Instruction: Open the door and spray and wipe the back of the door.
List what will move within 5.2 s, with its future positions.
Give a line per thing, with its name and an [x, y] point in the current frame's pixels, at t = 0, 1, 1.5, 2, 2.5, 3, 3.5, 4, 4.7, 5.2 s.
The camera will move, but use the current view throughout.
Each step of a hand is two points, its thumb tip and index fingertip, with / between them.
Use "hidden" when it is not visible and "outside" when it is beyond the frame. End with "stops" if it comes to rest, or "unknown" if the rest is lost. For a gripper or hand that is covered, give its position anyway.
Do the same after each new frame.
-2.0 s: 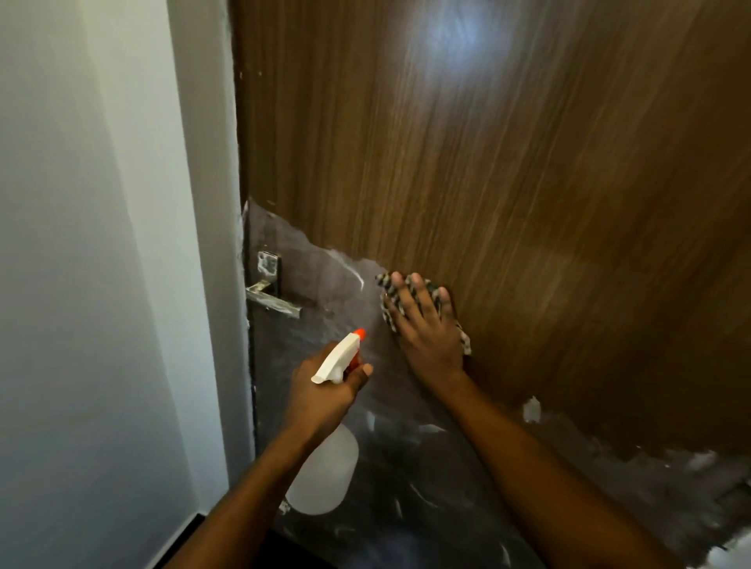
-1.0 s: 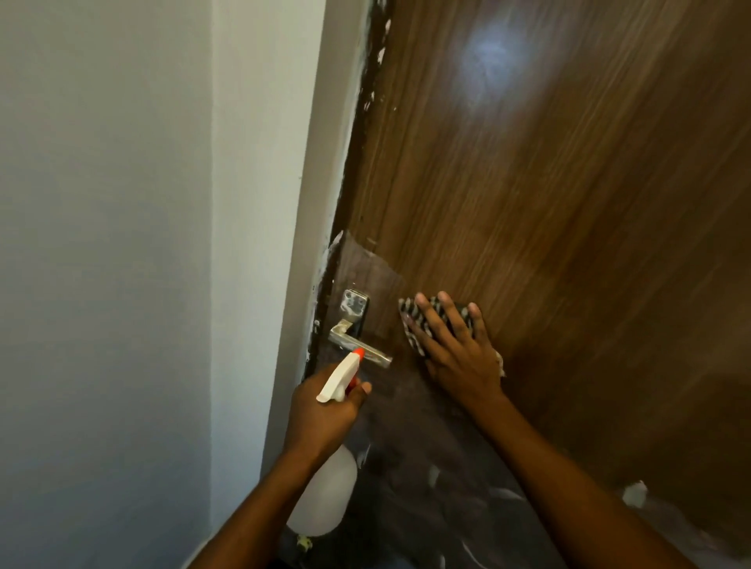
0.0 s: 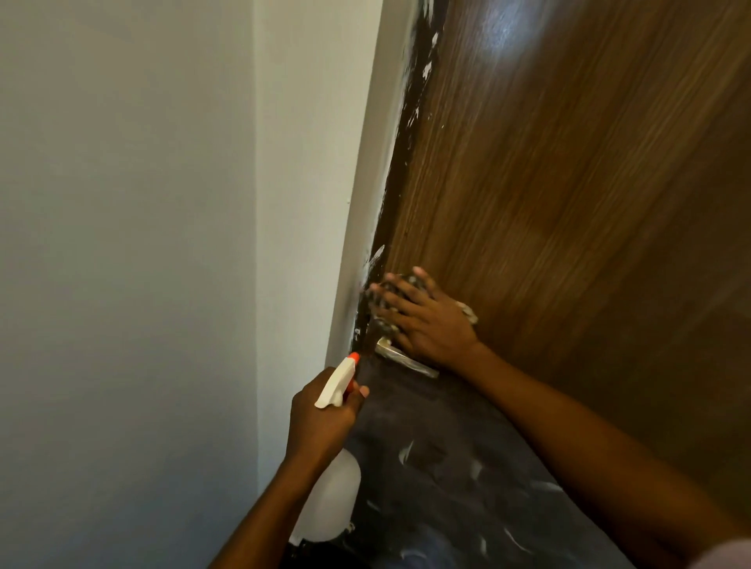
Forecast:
white spray bottle with red nozzle: [334, 478] [318, 420] [316, 452] [296, 448] [302, 457] [312, 456] [256, 445] [248, 436] [315, 484] [308, 468]
checkered cleaning cloth: [407, 303] [410, 291] [395, 306] [444, 302] [434, 350] [400, 396] [375, 353] [342, 298] [406, 331] [377, 318]
left hand: [363, 388]/[344, 373] [357, 326]/[339, 314] [359, 355]/[337, 341] [348, 356]/[331, 336] [356, 369]/[340, 349] [363, 374]/[341, 352] [313, 357]/[296, 334] [307, 352]/[295, 328] [361, 389]/[342, 376] [350, 371]/[330, 361]
right hand: [391, 328]/[380, 301] [400, 313]/[381, 286] [374, 332]/[361, 305] [421, 318]/[409, 291] [401, 362]/[402, 333] [363, 446]/[380, 392] unknown

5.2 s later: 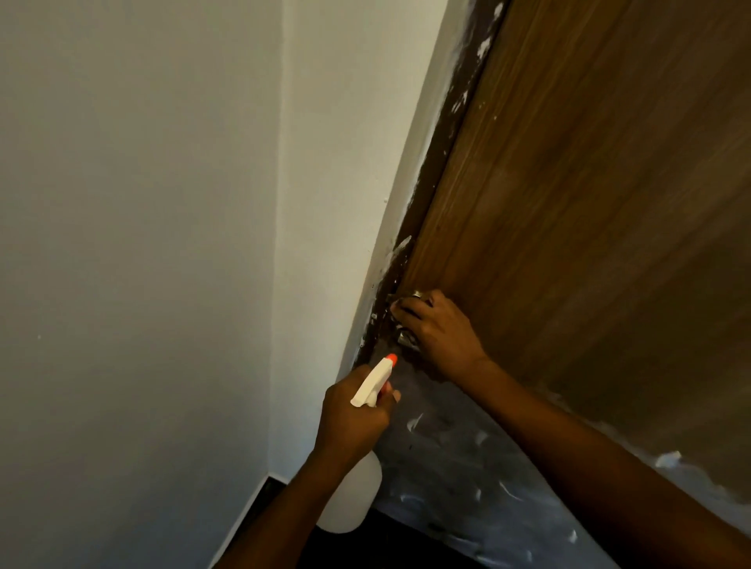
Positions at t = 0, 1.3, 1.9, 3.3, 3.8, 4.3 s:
white spray bottle with red nozzle: [356, 480] [352, 499] [353, 501] [328, 513] [383, 502] [357, 442]
checkered cleaning cloth: [411, 323] [401, 357] [446, 394] [404, 448] [566, 501] [460, 396]
left hand: [394, 387]/[369, 371] [397, 413]/[400, 395] [399, 420]/[383, 397] [370, 436]/[356, 414] [413, 444]/[396, 418] [370, 437]/[367, 420]
right hand: [415, 350]/[399, 314] [397, 354]/[399, 329] [448, 390]/[466, 382] [435, 425]/[401, 419] [564, 480]/[546, 472] [440, 392]/[468, 379]

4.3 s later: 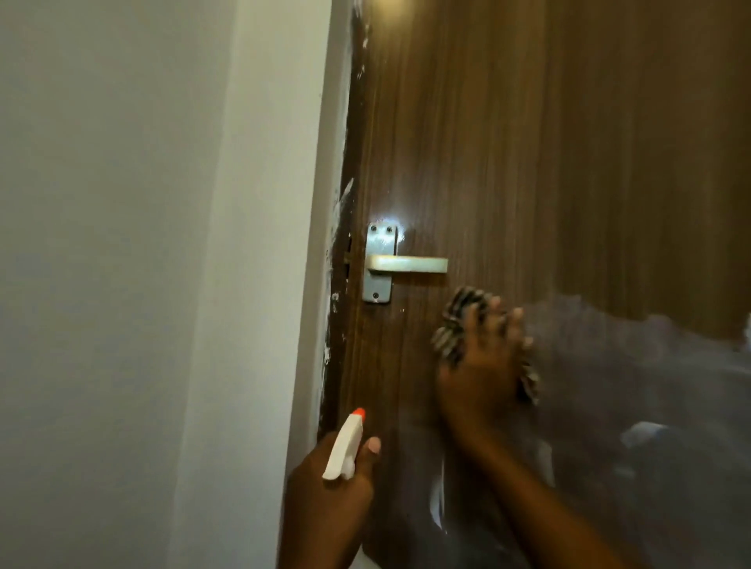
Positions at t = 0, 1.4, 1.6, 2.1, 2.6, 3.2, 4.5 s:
white spray bottle with red nozzle: [345, 458] [513, 383] [588, 413] [714, 510] [739, 465] outside outside
checkered cleaning cloth: [479, 334] [539, 317] [733, 371] outside outside outside outside
left hand: [365, 430]/[354, 410] [560, 381]/[525, 354] [645, 422]/[592, 389] outside/[699, 348] outside outside outside
right hand: [451, 342]/[476, 303] [518, 344]/[518, 303] [706, 395]/[716, 344] outside outside outside outside

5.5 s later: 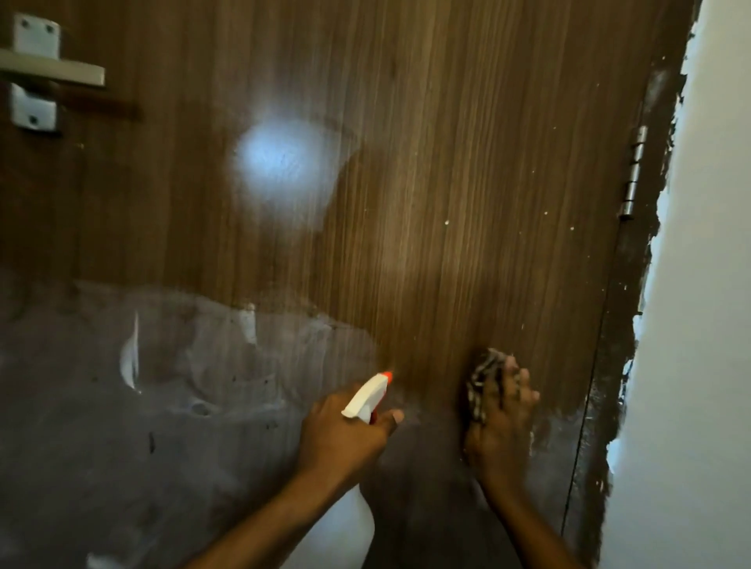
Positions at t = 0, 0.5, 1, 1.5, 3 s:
white spray bottle with red nozzle: [340, 514] [252, 498] [135, 528] outside outside
checkered cleaning cloth: [490, 389] [403, 376] [326, 379] [201, 388] outside
left hand: [401, 401]/[368, 375] [312, 375]/[284, 356] [212, 393]/[185, 364] [72, 389]/[63, 375] outside
right hand: [477, 401]/[493, 364] [392, 385]/[397, 347] [317, 388]/[310, 354] [190, 400]/[172, 366] outside

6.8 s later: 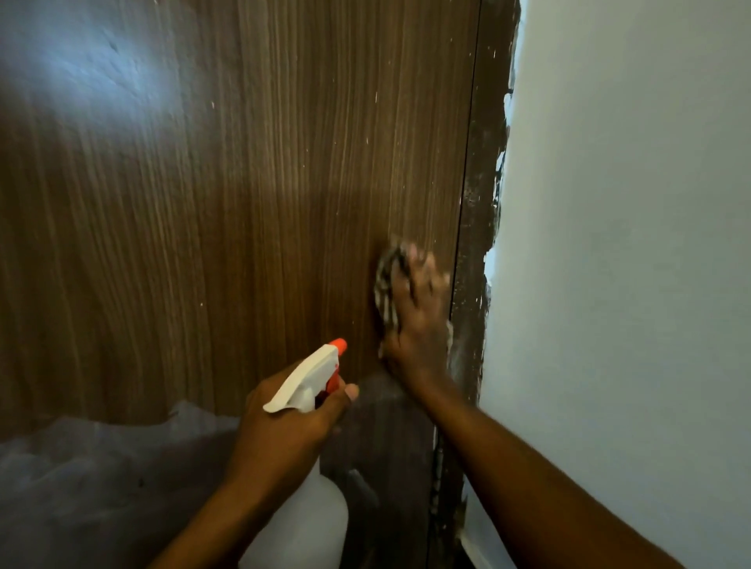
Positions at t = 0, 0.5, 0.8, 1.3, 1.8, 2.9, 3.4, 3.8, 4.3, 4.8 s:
white spray bottle with red nozzle: [305, 499] [316, 559] outside outside outside outside outside outside outside hidden
checkered cleaning cloth: [401, 291] [415, 322] [423, 339] [435, 366] [400, 394] [140, 433] [49, 464] [40, 530] outside outside

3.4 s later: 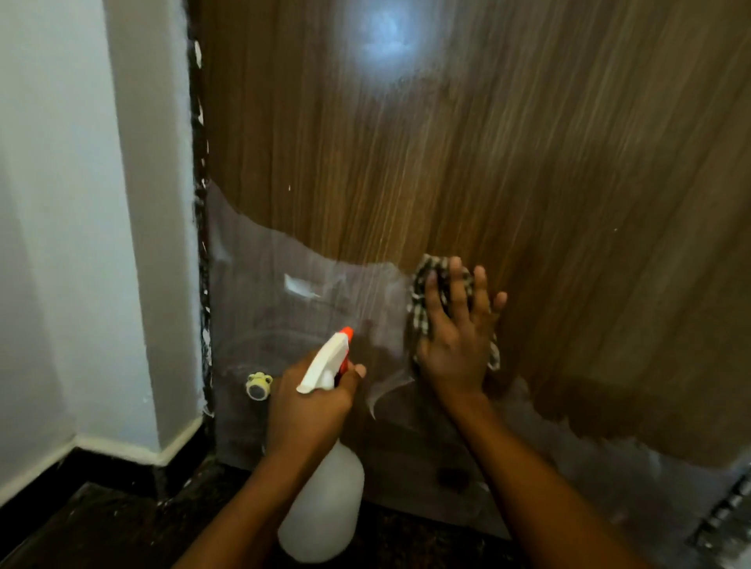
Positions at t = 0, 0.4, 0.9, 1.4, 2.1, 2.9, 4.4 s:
white spray bottle with red nozzle: [327, 476] [272, 433] [210, 452] [175, 447] [157, 465] [169, 499] [336, 518]
checkered cleaning cloth: [446, 305] [417, 346] [350, 342] [290, 329] [302, 337] [302, 333] [450, 426]
left hand: [363, 364]/[349, 363] [312, 326]/[300, 333] [255, 337]/[232, 321] [209, 328]/[188, 314] [190, 342]/[173, 334] [201, 381]/[189, 365] [379, 427]/[366, 415]
right hand: [417, 307]/[437, 268] [410, 355]/[399, 318] [354, 351]/[329, 322] [294, 341]/[263, 315] [315, 347]/[283, 324] [301, 344]/[279, 316] [427, 437]/[462, 409]

